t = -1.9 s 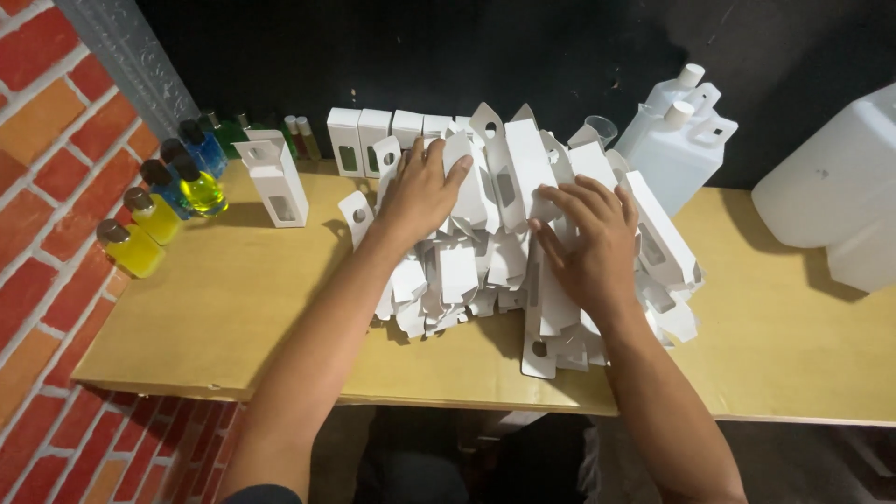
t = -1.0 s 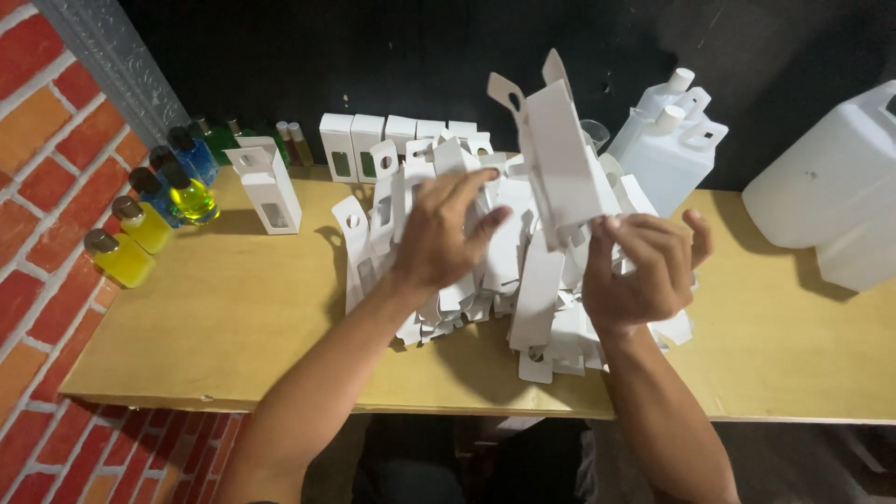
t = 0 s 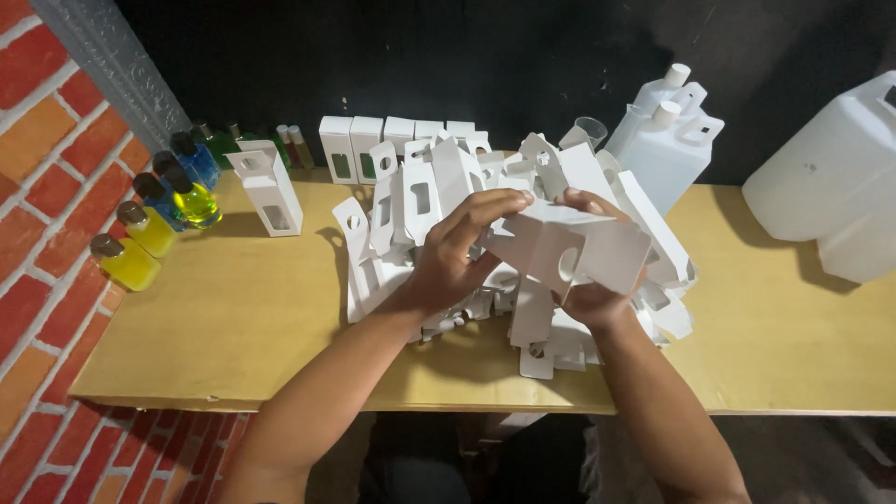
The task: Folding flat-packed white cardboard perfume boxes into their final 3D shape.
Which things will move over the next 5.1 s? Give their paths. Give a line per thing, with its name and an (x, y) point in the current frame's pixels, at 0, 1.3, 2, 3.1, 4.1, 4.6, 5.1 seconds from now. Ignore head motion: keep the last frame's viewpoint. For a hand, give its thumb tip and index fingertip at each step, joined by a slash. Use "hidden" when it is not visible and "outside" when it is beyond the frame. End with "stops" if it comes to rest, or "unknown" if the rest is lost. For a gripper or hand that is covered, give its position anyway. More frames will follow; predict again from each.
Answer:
white cardboard perfume box with window and hang tab: (549, 241) (559, 211) (570, 195) (569, 191) (575, 189) (565, 203) (530, 194)
left hand: (524, 254)/(525, 205) (516, 247)/(496, 188) (515, 243)/(494, 204) (528, 257)/(506, 203) (495, 245)/(489, 200) (496, 219)/(474, 197) (478, 218)/(471, 225)
right hand: (538, 271)/(587, 202) (573, 236)/(692, 173) (635, 199)/(671, 149) (625, 201)/(650, 148) (621, 210)/(711, 162) (591, 237)/(699, 181) (569, 206)/(600, 166)

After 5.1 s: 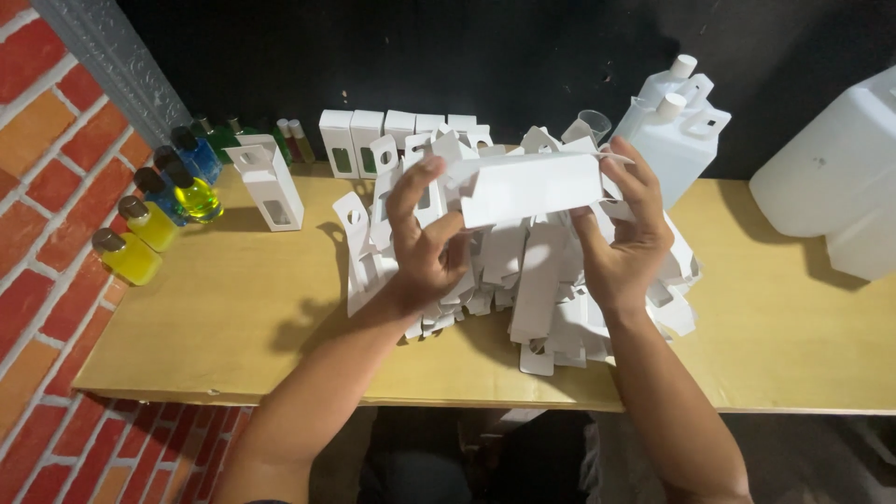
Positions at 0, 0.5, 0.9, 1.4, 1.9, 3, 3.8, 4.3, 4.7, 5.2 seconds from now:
white cardboard perfume box with window and hang tab: (532, 188) (530, 213) (547, 219) (552, 219) (512, 218) (515, 193) (555, 240) (540, 255) (538, 260) (554, 257)
left hand: (479, 212)/(472, 219) (509, 242)/(521, 260) (518, 260)/(512, 256) (519, 250)/(521, 229) (491, 261)/(478, 229) (489, 214)/(428, 155) (525, 257)/(535, 214) (521, 261)/(530, 266) (518, 261)/(510, 270) (529, 272)/(526, 276)
right hand: (572, 200)/(605, 159) (528, 221)/(561, 185) (539, 228)/(567, 204) (546, 230)/(584, 192) (528, 218)/(574, 167) (559, 237)/(648, 165) (571, 258)/(666, 215) (544, 278)/(554, 273) (535, 277)/(579, 281) (579, 297)/(603, 273)

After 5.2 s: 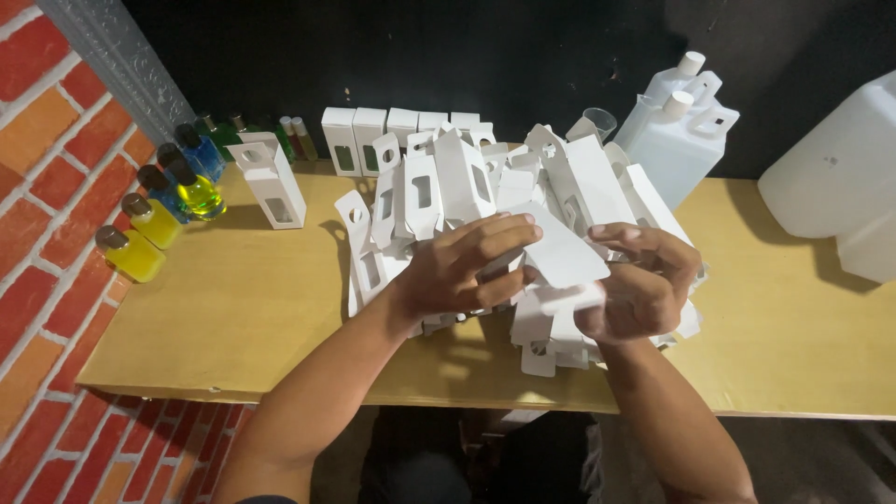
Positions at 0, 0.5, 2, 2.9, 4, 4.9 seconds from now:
white cardboard perfume box with window and hang tab: (557, 258) (553, 248) (482, 178) (542, 229) (528, 239) (513, 211)
left hand: (532, 272)/(528, 277) (528, 262)/(531, 262) (482, 199)/(430, 134) (521, 252)/(535, 206) (505, 262)/(513, 201) (514, 253)/(446, 160)
right hand: (582, 299)/(607, 275) (568, 266)/(575, 268) (556, 291)/(527, 220) (525, 242)/(565, 204) (587, 235)/(532, 192) (551, 264)/(564, 224)

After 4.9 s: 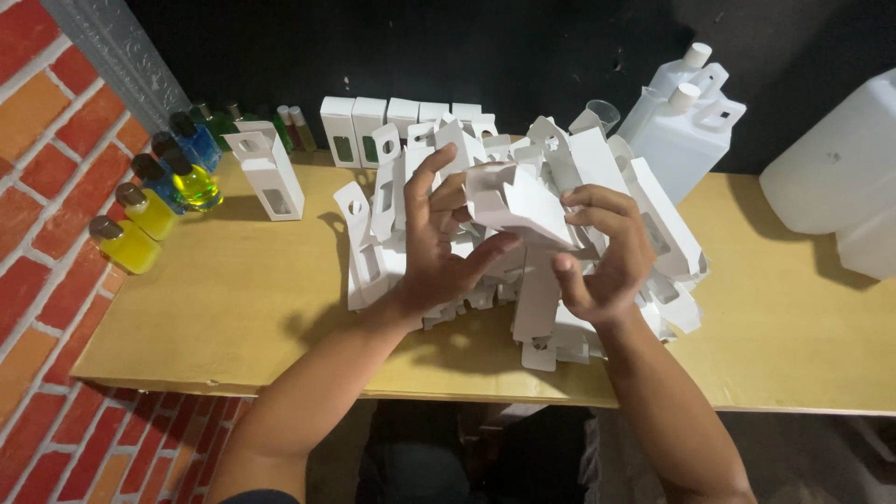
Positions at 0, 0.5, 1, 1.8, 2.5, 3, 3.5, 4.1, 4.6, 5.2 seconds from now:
white cardboard perfume box with window and hang tab: (518, 204) (561, 219) (559, 218) (526, 222) (550, 236) (568, 244) (562, 236) (544, 235) (503, 188) (496, 177)
left hand: (518, 247)/(450, 152) (530, 267)/(515, 190) (532, 289)/(523, 214) (508, 231)/(492, 203) (487, 234)/(525, 196) (515, 248)/(530, 211) (517, 243)/(513, 210) (509, 246)/(522, 219) (478, 220)/(500, 214) (480, 204)/(495, 207)
right hand: (556, 259)/(570, 218) (575, 262)/(604, 203) (561, 255)/(556, 204) (575, 231)/(565, 179) (534, 232)/(561, 181) (565, 233)/(593, 178) (563, 238)/(593, 184) (537, 245)/(575, 208) (590, 270)/(584, 217) (556, 250)/(590, 211)

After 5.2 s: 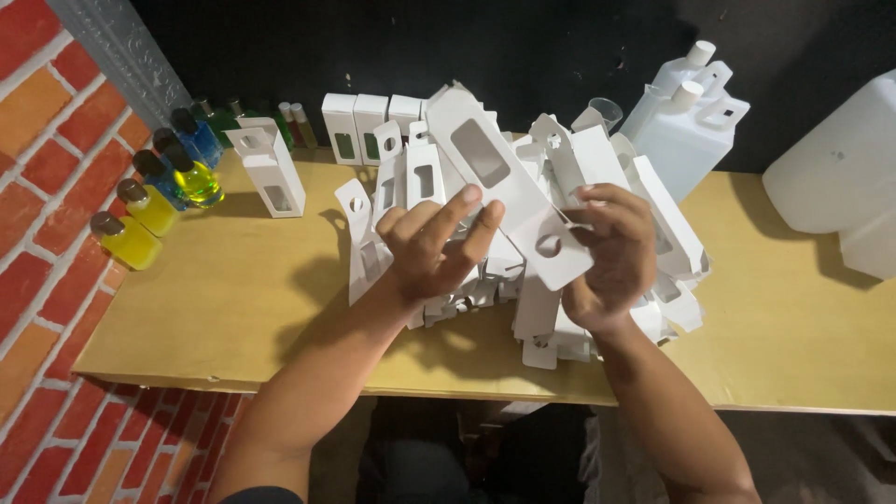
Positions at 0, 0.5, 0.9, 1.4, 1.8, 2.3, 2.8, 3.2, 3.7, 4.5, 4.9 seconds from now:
white cardboard perfume box with window and hang tab: (497, 175) (541, 223) (558, 216) (552, 188) (606, 192) (538, 213) (544, 211) (533, 223) (550, 236) (529, 201) (503, 189)
left hand: (481, 202)/(496, 206) (513, 233)/(519, 239) (498, 213)/(494, 216) (523, 234)/(502, 212) (551, 299)/(549, 239) (541, 284)/(495, 168) (515, 237)/(490, 177) (498, 259)/(479, 222) (445, 243)/(480, 237) (507, 242)/(488, 252) (458, 203)/(441, 141)
right hand: (557, 248)/(591, 209) (630, 217)/(665, 215) (645, 219)/(698, 175) (565, 226)/(568, 189) (637, 213)/(625, 168) (573, 241)/(573, 186) (540, 259)/(624, 168) (591, 229)/(608, 169) (601, 227)/(613, 194) (614, 209)/(617, 152) (540, 231)/(568, 173)

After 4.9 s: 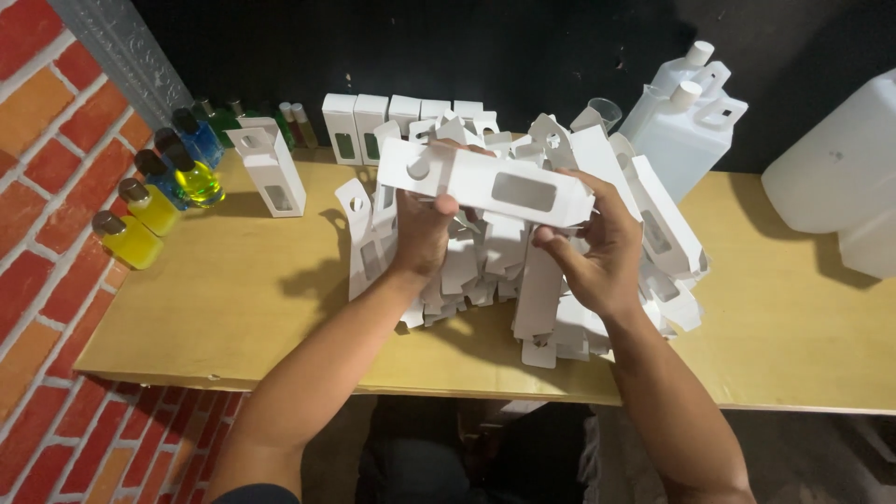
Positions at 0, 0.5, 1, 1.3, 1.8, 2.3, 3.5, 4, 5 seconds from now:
white cardboard perfume box with window and hang tab: (504, 186) (528, 188) (504, 179) (491, 187) (490, 222) (549, 260) (538, 277) (538, 272) (542, 267)
left hand: (459, 200)/(442, 139) (483, 195)/(480, 145) (468, 185)/(489, 128) (483, 183)/(496, 136) (467, 218)/(466, 124) (529, 308)/(549, 205) (534, 318)/(549, 224) (536, 303)/(553, 216) (524, 319)/(541, 215)
right hand: (540, 228)/(568, 170) (589, 205)/(566, 218) (530, 227)/(566, 188) (495, 269)/(537, 208) (538, 269)/(547, 216) (596, 256)/(622, 228) (583, 272)/(580, 257) (552, 242)/(553, 243) (541, 312)/(556, 239)

